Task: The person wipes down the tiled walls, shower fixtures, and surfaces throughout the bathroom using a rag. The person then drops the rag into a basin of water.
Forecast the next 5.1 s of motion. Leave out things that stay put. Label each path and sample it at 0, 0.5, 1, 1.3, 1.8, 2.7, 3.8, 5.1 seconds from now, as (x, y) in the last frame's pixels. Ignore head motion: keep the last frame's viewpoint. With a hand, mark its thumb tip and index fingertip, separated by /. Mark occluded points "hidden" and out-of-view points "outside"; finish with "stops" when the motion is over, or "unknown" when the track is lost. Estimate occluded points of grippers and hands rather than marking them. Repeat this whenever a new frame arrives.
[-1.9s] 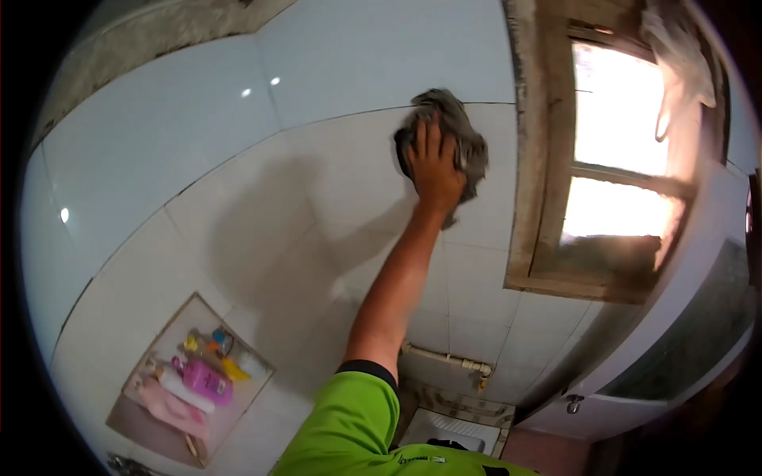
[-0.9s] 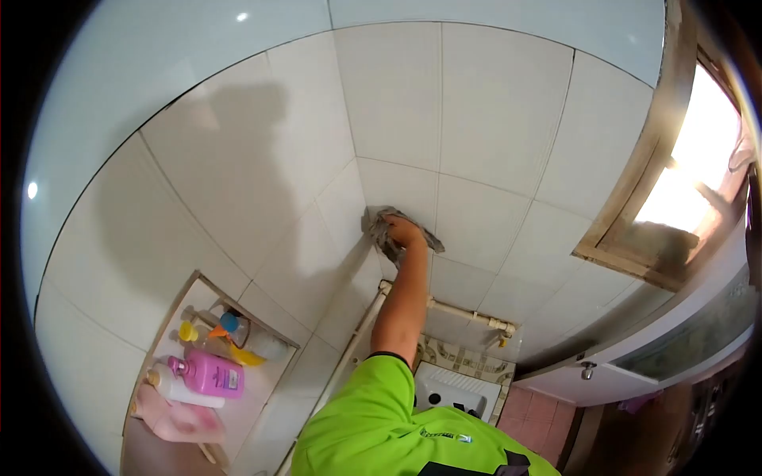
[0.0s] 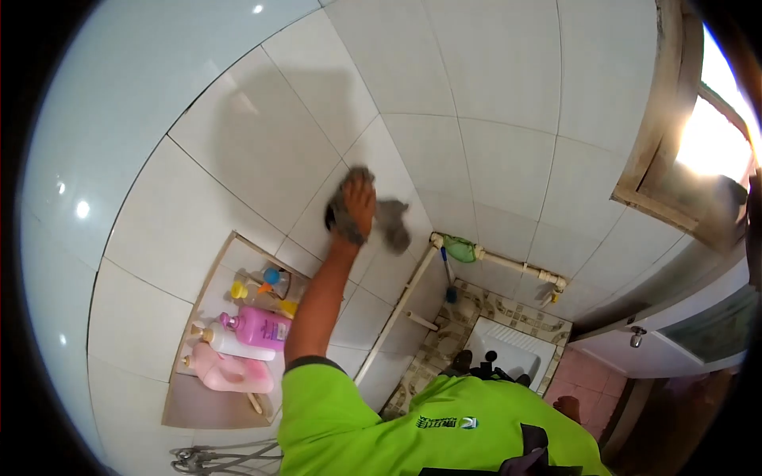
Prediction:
gray cleaning rag: (363, 212) (336, 272) (353, 180) (403, 209) (418, 236) (340, 370) (473, 225) (528, 314)
left hand: (369, 201)/(369, 186) (331, 264)/(329, 241) (361, 162)/(362, 142) (412, 201)/(411, 187) (412, 231)/(418, 218) (346, 369)/(345, 359) (468, 220)/(470, 223) (520, 289)/(532, 290)
right hand: (554, 405)/(556, 410) (555, 398)/(556, 405) (566, 397)/(564, 399) (534, 443)/(536, 446) (511, 442)/(514, 441) (554, 409)/(555, 412) (507, 458)/(510, 459) unknown

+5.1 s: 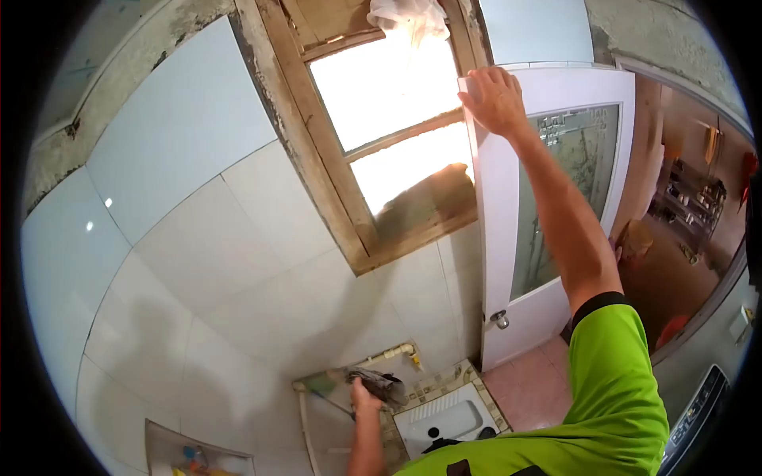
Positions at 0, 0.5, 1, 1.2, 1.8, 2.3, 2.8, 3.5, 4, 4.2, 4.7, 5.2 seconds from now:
gray cleaning rag: (379, 386) (389, 387) (399, 366) (413, 360) (490, 302) (502, 101) (503, 27) (547, 131) (512, 138) (525, 80) (561, 37) (567, 162)
white door with glass panel: (557, 214) (556, 264) (617, 255) (636, 254) (680, 241) (683, 228) (669, 217) (674, 215) (673, 216) (679, 214) (668, 195) (666, 203)
left hand: (356, 375)/(367, 369) (376, 376)/(387, 372) (388, 358)/(396, 355) (403, 350)/(412, 346) (470, 277)/(477, 276) (506, 105)/(496, 86) (507, 16)/(506, 2) (554, 125)/(561, 117) (512, 135)/(520, 124) (522, 71)/(527, 60) (564, 23)/(564, 19) (576, 159)/(579, 156)
right hand: (463, 95)/(473, 70) (553, 111)/(564, 88) (685, 141)/(692, 121) (709, 152)/(714, 130) unknown

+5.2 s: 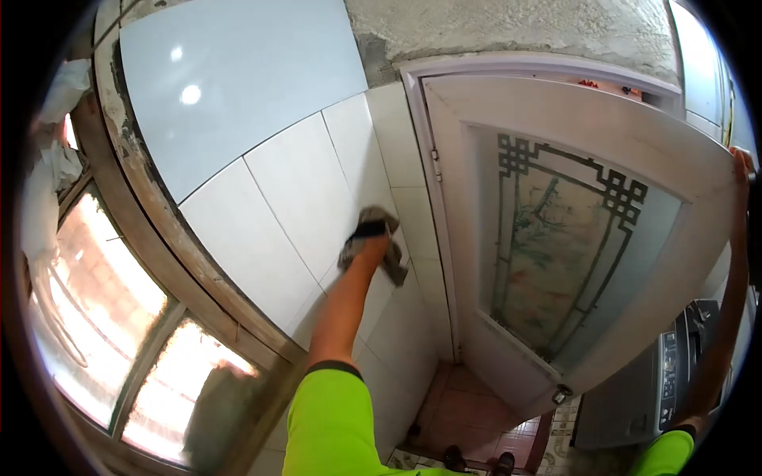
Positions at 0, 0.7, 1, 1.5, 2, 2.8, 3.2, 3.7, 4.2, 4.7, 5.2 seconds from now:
gray cleaning rag: (375, 242) (417, 171) (404, 132) (415, 128) (609, 165) (251, 232) (317, 333) (329, 286) (389, 239) (385, 349) (320, 419)
left hand: (385, 232)/(387, 225) (381, 155)/(376, 151) (401, 127)/(386, 113) (419, 107)/(407, 100) (646, 169)/(653, 129) (278, 253)/(265, 217) (331, 346)/(327, 330) (327, 277)/(322, 257) (397, 228)/(390, 219) (382, 362)/(381, 356) (321, 428)/(316, 417)

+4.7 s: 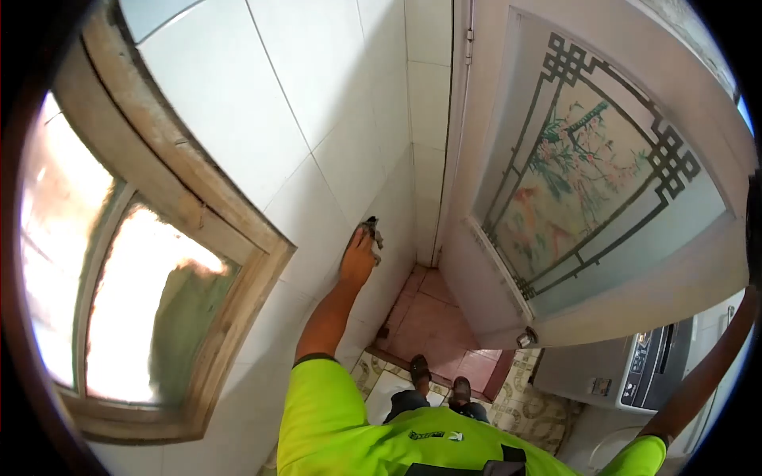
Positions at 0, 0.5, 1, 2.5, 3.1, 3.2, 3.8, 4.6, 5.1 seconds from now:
gray cleaning rag: (369, 242) (290, 297) (292, 294) (265, 406) (290, 314) (282, 315) (281, 325) (484, 373) (477, 450)
white door with glass panel: (571, 190) (555, 183) (548, 196) (389, 195) (382, 192) stops
left hand: (364, 256)/(364, 249) (297, 336)/(292, 323) (293, 324)/(285, 306) (248, 428)/(248, 427) (265, 361)/(267, 344) (258, 364)/(261, 346) (292, 372)/(275, 357) (545, 405)/(539, 400) outside

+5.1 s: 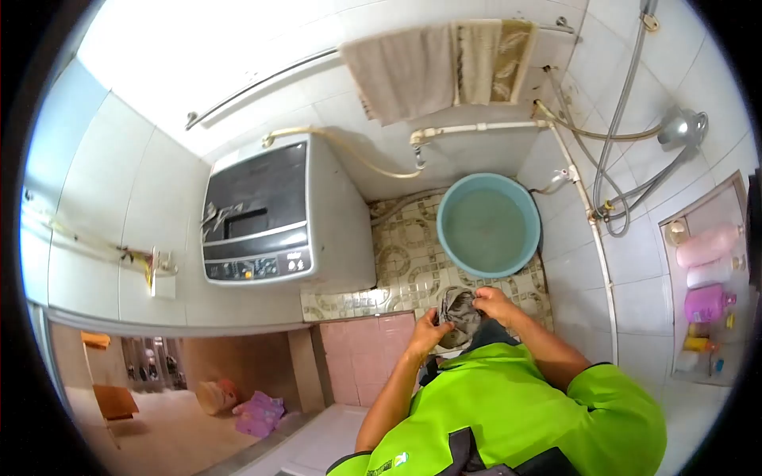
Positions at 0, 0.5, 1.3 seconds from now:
gray cleaning rag: (457, 317) (493, 224) (493, 224)
left hand: (452, 322)/(448, 309) (444, 352)/(432, 356) (431, 342)/(434, 354)
right hand: (473, 301)/(471, 301) (538, 310)/(545, 320) (532, 295)/(532, 298)

